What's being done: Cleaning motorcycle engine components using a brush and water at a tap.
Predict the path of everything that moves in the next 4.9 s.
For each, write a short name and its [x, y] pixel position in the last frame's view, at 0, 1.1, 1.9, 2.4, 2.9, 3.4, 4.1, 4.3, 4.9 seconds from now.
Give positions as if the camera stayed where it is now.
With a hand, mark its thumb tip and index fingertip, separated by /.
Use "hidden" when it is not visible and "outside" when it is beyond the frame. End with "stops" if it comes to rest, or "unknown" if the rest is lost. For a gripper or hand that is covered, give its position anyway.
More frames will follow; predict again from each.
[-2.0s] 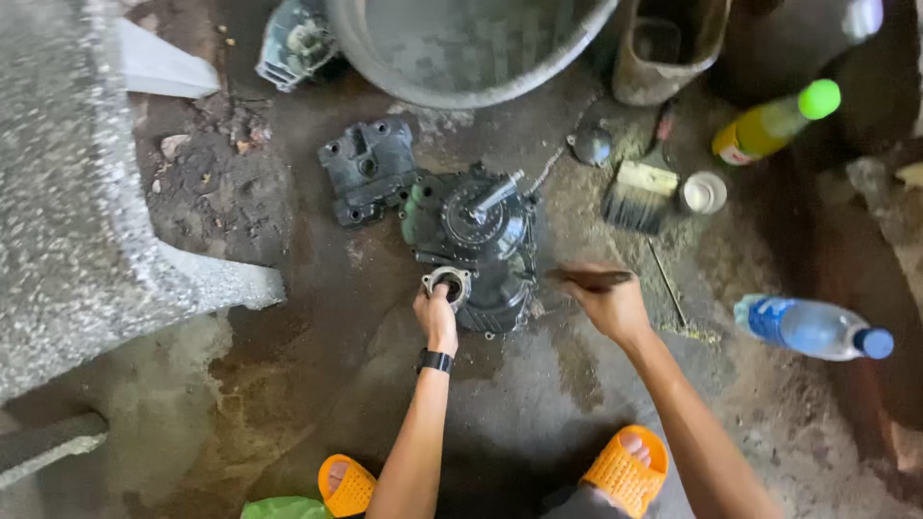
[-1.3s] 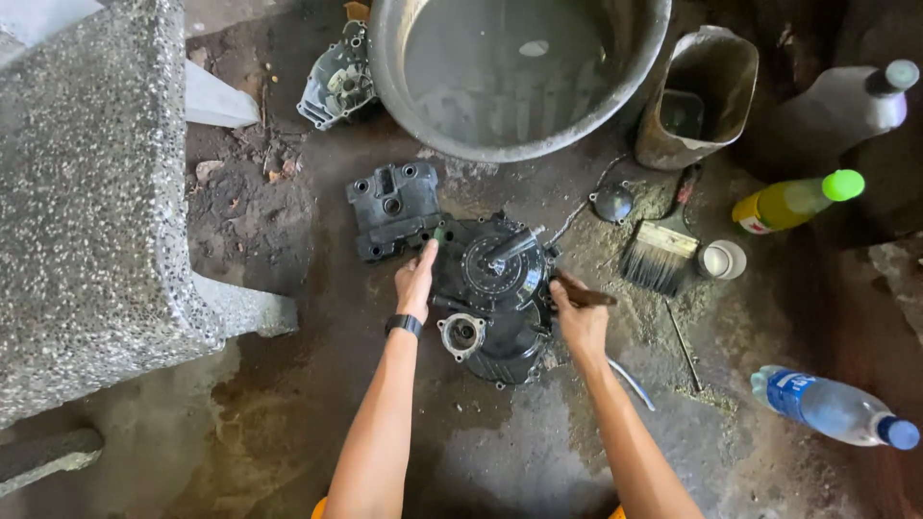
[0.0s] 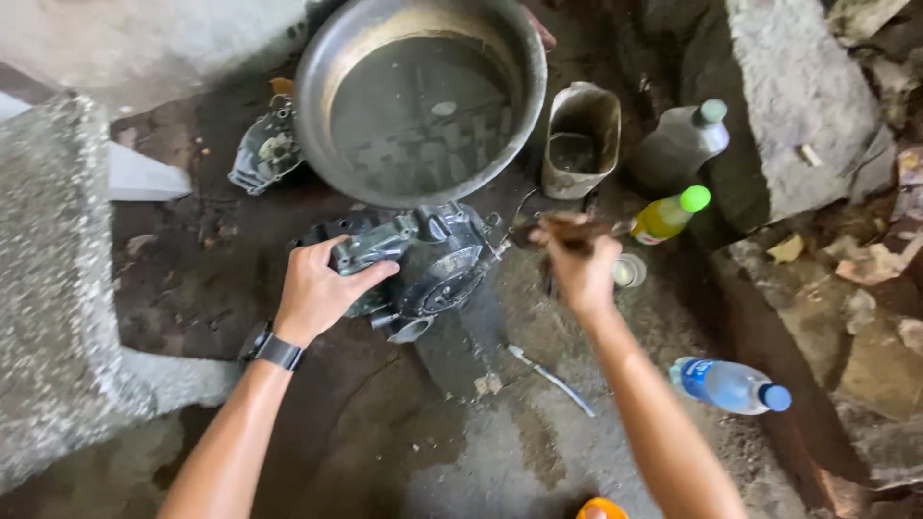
large black engine clutch cover: [425, 270] [428, 278] [432, 263] [436, 269] [435, 273] [431, 273] [407, 288] stops
small wooden-handled brush with tan bristles: [574, 231] [440, 198] [447, 284] [473, 247] [451, 154] [564, 150] [500, 205] [465, 210] [453, 232]
left hand: [391, 266]/[373, 250] [426, 242]/[408, 207] [420, 253]/[399, 226] [422, 254]/[388, 216] [427, 255]/[404, 235] [399, 272]/[382, 251] [377, 291]/[353, 285] [380, 295]/[358, 286] [387, 292]/[363, 280]
right hand: [546, 233]/[547, 219] [420, 223]/[414, 191] [463, 275]/[431, 263] [469, 243]/[463, 226] [435, 183]/[442, 174] [532, 160]/[538, 144] [475, 230]/[471, 211] [438, 241]/[433, 220] [439, 250]/[433, 236]

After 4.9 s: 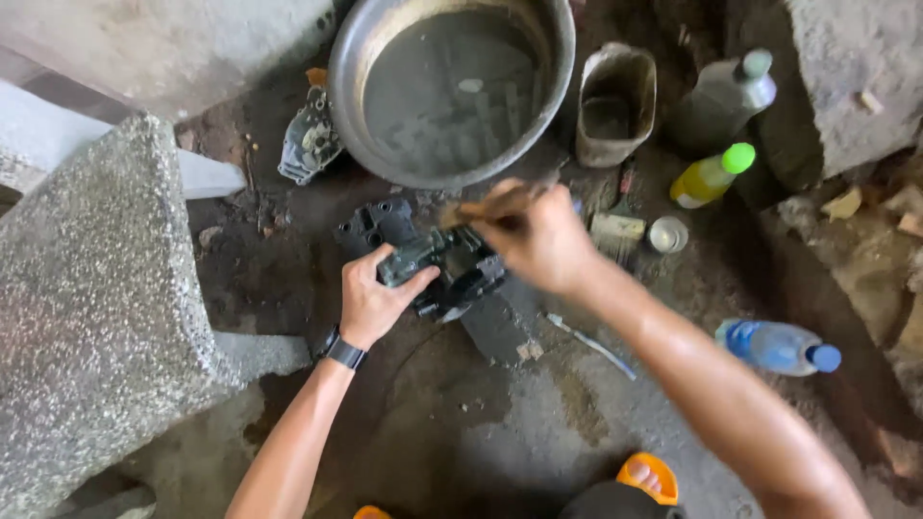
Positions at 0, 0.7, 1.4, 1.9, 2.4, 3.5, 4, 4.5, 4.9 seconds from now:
large black engine clutch cover: [450, 268] [464, 265] [456, 258] [457, 251] [436, 279] [421, 265] [418, 271] [401, 267] [399, 275]
small wooden-handled brush with tan bristles: [493, 209] [467, 196] [524, 183] [528, 205] [502, 194] [547, 224] [553, 231] [540, 241] [548, 251]
left hand: [432, 270]/[410, 259] [439, 263]/[410, 260] [433, 259]/[411, 252] [438, 251]/[410, 246] [404, 285]/[380, 278] [372, 286]/[358, 282] [366, 290]/[354, 285] [356, 288]/[347, 277] [339, 297]/[333, 279]
right hand: [481, 227]/[475, 214] [473, 215]/[453, 212] [506, 201]/[485, 202] [505, 227]/[493, 212] [487, 228]/[482, 207] [528, 223]/[525, 224] [532, 238]/[529, 232] [519, 246]/[515, 241] [534, 259]/[530, 253]

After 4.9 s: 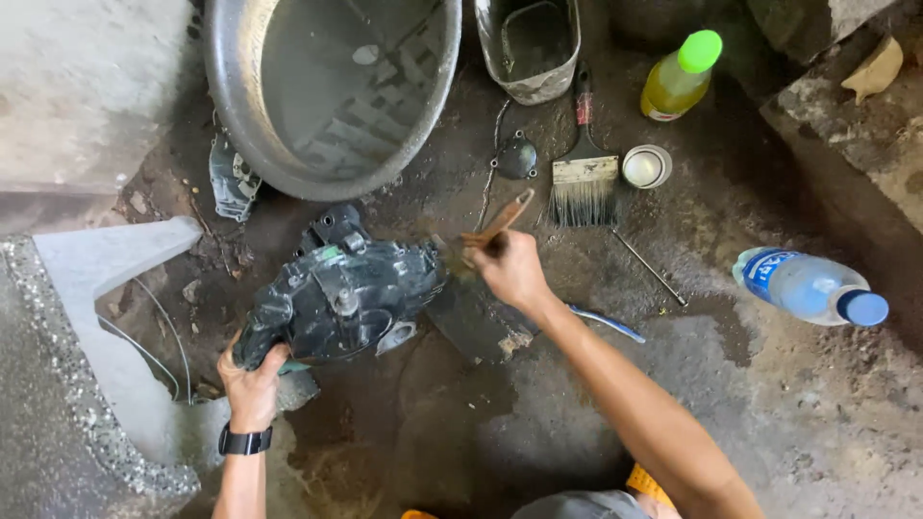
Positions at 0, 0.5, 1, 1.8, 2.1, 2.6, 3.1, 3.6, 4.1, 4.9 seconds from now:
large black engine clutch cover: [346, 300] [343, 293] [330, 293] [325, 275] [311, 308] [312, 291] [326, 297] [364, 259] [433, 239] [398, 273]
small wooden-handled brush with tan bristles: [487, 234] [479, 227] [488, 273] [483, 279] [511, 234] [492, 281] [399, 337] [460, 297] [522, 318] [567, 88]
left hand: [285, 348]/[275, 332] [285, 342]/[275, 343] [269, 338]/[257, 334] [281, 303]/[276, 296] [277, 328]/[261, 324] [306, 315]/[296, 306] [373, 305]/[350, 287] [341, 303]/[276, 266] [375, 205]/[365, 178] [379, 266]/[371, 229]
right hand: [470, 250]/[469, 240] [452, 238]/[454, 239] [472, 269]/[476, 280] [477, 283]/[474, 274] [485, 238]/[486, 210] [471, 287]/[471, 265] [399, 369]/[378, 340] [450, 317]/[436, 279] [492, 318]/[491, 289] [539, 92]/[550, 78]

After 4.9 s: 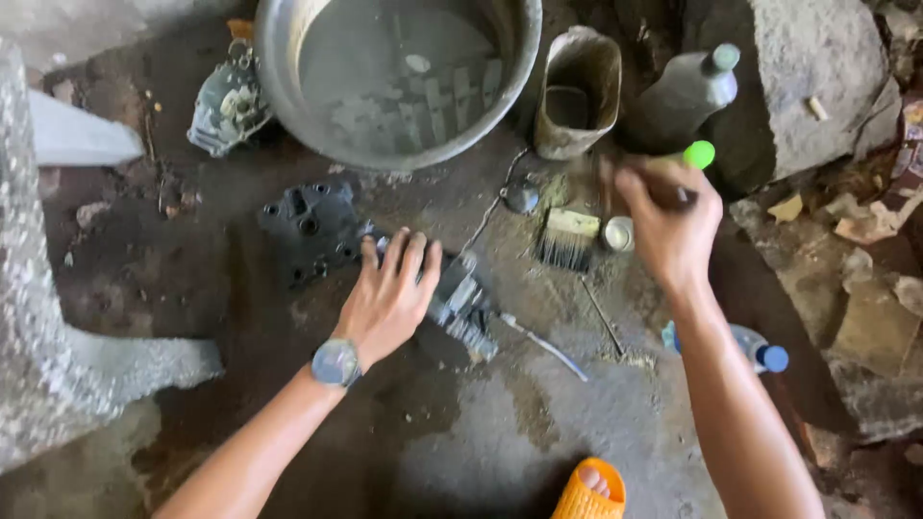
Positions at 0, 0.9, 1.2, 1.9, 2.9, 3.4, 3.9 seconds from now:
large black engine clutch cover: [444, 293] [447, 284] [453, 294] [443, 284] [462, 281] [475, 299] [464, 302]
small wooden-handled brush with tan bristles: [649, 182] [526, 273] [525, 288] [500, 328] [585, 334] [577, 313] [553, 303]
left hand: [422, 281]/[433, 242] [423, 273]/[437, 234] [425, 279]/[438, 235] [432, 269]/[444, 230] [424, 291]/[444, 242] [415, 310]/[447, 248] [436, 323]/[448, 275]
right hand: [626, 177]/[635, 170] [520, 292]/[507, 267] [507, 309]/[496, 288] [498, 339]/[490, 322] [572, 343]/[561, 325] [572, 326]/[561, 311] [539, 299]/[535, 303]

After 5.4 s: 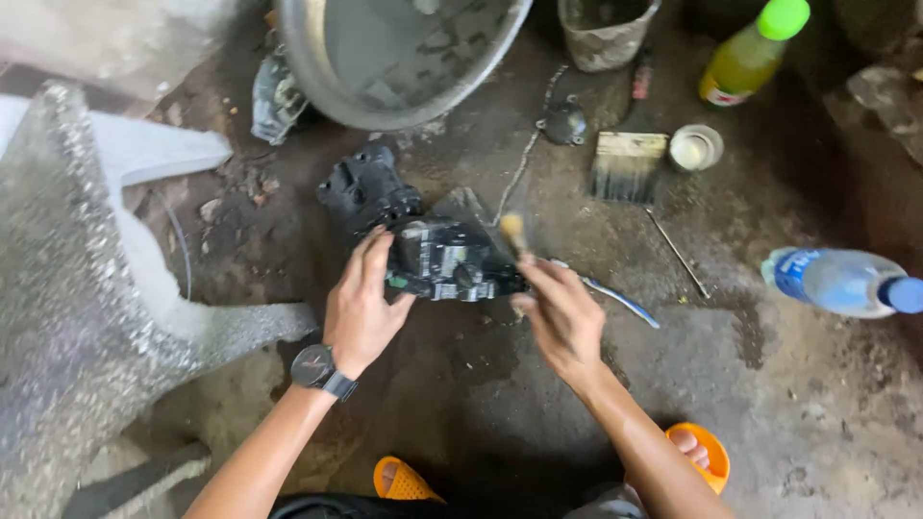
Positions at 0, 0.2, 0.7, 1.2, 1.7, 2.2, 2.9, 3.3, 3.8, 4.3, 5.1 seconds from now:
large black engine clutch cover: [447, 261] [443, 265] [420, 263] [422, 269] [402, 253] [443, 244] [400, 252] [409, 256] [435, 262] stops
small wooden-handled brush with tan bristles: [534, 277] [510, 279] [497, 299] [446, 279] [500, 254] [631, 84] outside [468, 284] [478, 273] [460, 242] [465, 246]
left hand: [410, 290]/[385, 233] [413, 305]/[381, 223] [424, 280]/[416, 264] [399, 240]/[407, 229] [352, 232]/[368, 232] [367, 267]/[390, 243] [320, 281]/[350, 251] [338, 283]/[368, 256] [370, 315]/[395, 287] [380, 319]/[401, 295] [379, 316]/[403, 292]
right hand: [515, 296]/[525, 264] [495, 300]/[491, 278] [489, 332]/[483, 308] [456, 281]/[441, 258] [480, 263]/[475, 248] [612, 78]/[614, 55] outside [489, 295]/[462, 286] [474, 273]/[461, 259] [451, 250]/[443, 241] [462, 257]/[454, 248]

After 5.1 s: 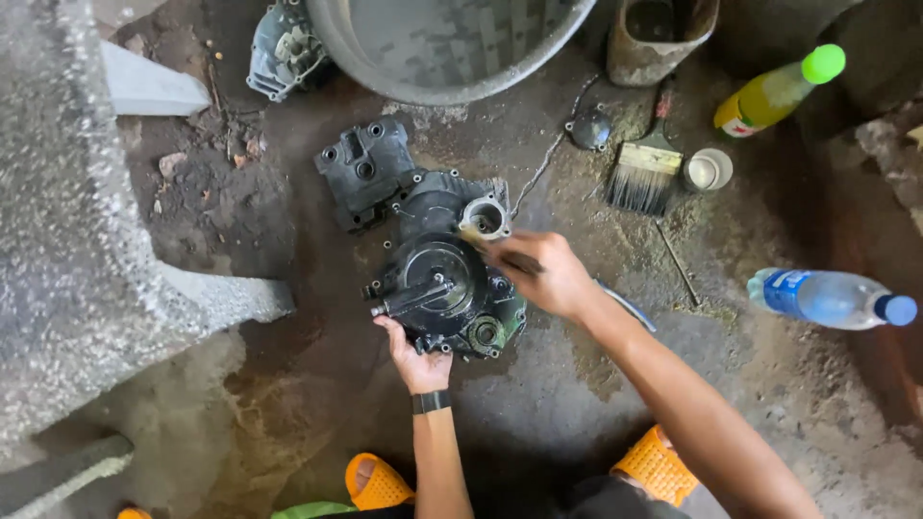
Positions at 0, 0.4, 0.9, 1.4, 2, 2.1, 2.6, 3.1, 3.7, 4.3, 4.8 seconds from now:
small wooden-handled brush with tan bristles: [502, 252] [546, 254] [539, 251] [527, 264] [554, 259] [551, 233] [529, 214] [591, 278] [500, 280] [529, 287] [569, 314]
right hand: [497, 263]/[491, 254] [548, 267]/[533, 258] [536, 260]/[526, 252] [534, 283]/[519, 268] [547, 264]/[544, 254] [541, 237]/[538, 235] [535, 209]/[532, 207] [570, 280]/[569, 272] [492, 287]/[489, 277] [525, 300]/[516, 287] [573, 318]/[568, 318]

